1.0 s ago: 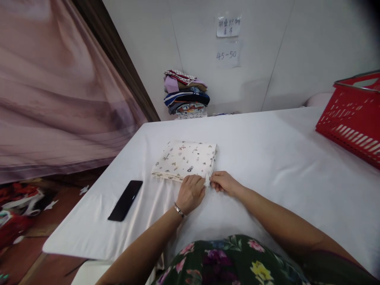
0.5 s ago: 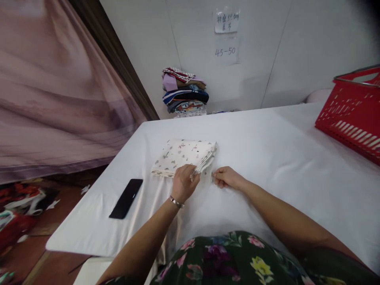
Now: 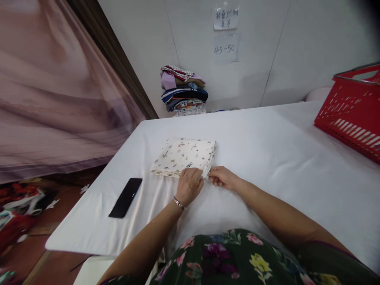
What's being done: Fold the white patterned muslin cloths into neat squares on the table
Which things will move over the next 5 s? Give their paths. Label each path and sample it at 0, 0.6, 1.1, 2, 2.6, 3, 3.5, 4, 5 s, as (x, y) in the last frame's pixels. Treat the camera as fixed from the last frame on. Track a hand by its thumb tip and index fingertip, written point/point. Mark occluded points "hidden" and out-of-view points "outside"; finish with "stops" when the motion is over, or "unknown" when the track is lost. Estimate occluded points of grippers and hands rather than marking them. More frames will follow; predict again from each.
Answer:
white patterned muslin cloth: (185, 157) (185, 157) (184, 158) (186, 154) (181, 142) (242, 131) (224, 173) (225, 178) (227, 168)
left hand: (200, 178)/(203, 173) (197, 171)/(196, 165) (198, 172)/(199, 165) (189, 165)/(190, 154) (171, 130)/(166, 117) (192, 139)/(189, 124) (197, 181)/(197, 179) (190, 161)/(193, 165) (199, 151)/(199, 155)
right hand: (207, 174)/(210, 176) (210, 173)/(215, 178) (207, 177)/(211, 178) (217, 162)/(216, 151) (212, 139)/(211, 131) (252, 67)/(248, 62) (204, 148)/(204, 148) (204, 158)/(202, 150) (200, 184)/(197, 170)

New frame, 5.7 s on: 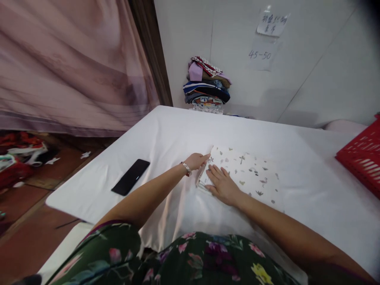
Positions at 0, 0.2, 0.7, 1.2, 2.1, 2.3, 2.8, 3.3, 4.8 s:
left hand: (211, 154)/(206, 164) (204, 165)/(200, 175) (202, 184)/(200, 184) (200, 182)/(198, 184) (198, 185)/(197, 188) (201, 180)/(197, 188) stops
right hand: (207, 187)/(206, 172) (210, 189)/(207, 173) (204, 185)/(206, 181) (204, 187)/(205, 184) (203, 189)/(204, 187) (203, 188)/(204, 186) (232, 204)/(225, 199) (287, 209)/(286, 220) (280, 229)/(280, 228)

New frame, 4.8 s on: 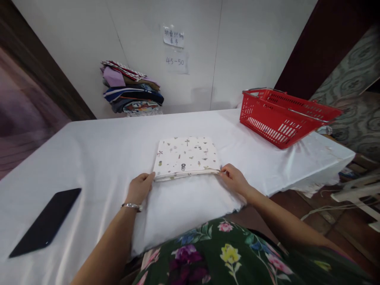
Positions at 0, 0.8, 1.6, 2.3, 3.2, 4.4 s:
left hand: (154, 174)/(152, 185) (154, 171)/(151, 181) (155, 174)/(152, 186) (158, 175)/(154, 187) (157, 176)/(153, 186) (176, 149)/(170, 143)
right hand: (221, 174)/(222, 174) (217, 142)/(215, 143) (217, 160)/(216, 165) (219, 165)/(219, 164) (224, 169)/(221, 167) (197, 147)/(200, 139)

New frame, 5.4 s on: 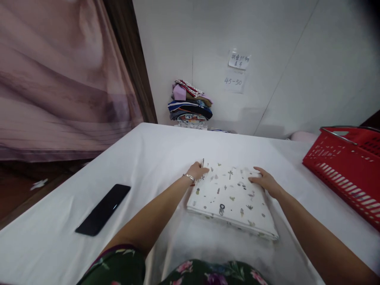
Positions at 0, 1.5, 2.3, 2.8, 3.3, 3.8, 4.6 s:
white patterned muslin cloth: (230, 195) (214, 169) stops
left hand: (209, 170)/(203, 169) (188, 161)/(183, 156) (185, 159)/(189, 155) (184, 158)/(188, 154) (186, 161)/(188, 157) (186, 158)/(189, 153) (187, 158)/(189, 152)
right hand: (249, 178)/(253, 168) (193, 164)/(193, 163) (193, 164)/(192, 164) (192, 166)/(190, 166) (195, 165)/(194, 167) (216, 155)/(218, 152) (223, 167)/(222, 160)

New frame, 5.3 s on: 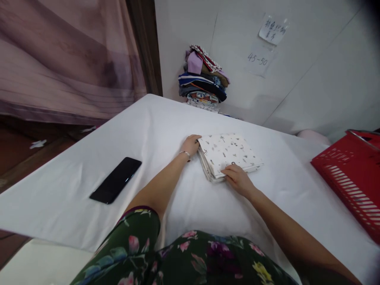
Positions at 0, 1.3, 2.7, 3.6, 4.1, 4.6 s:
left hand: (197, 143)/(202, 138) (213, 180)/(209, 179) (211, 180)/(210, 182) (216, 180)/(217, 176) (216, 175)/(214, 176) (206, 150)/(204, 142)
right hand: (227, 175)/(220, 173) (216, 177)/(213, 174) (219, 179)/(216, 177) (262, 160)/(259, 158) (255, 160)/(254, 159) (246, 155)/(249, 156)

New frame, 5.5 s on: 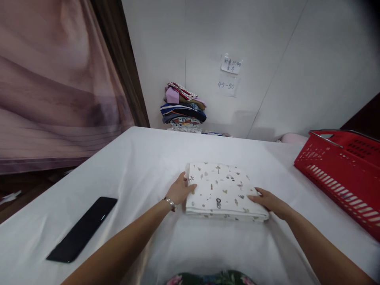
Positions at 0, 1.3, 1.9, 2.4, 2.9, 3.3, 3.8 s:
white patterned muslin cloth: (222, 189) (230, 197) (232, 198) (233, 199) (224, 190) (231, 193) (225, 199)
left hand: (194, 185)/(185, 173) (188, 182)/(182, 179) (208, 196)/(212, 199) (219, 192)/(216, 189) (202, 178)/(203, 181) (208, 189)/(204, 184) (201, 180)/(201, 181)
right hand: (251, 193)/(253, 187) (237, 174)/(239, 176) (237, 176)/(235, 174) (239, 175)/(236, 171) (237, 174)/(238, 171) (250, 191)/(248, 182) (212, 181)/(213, 185)

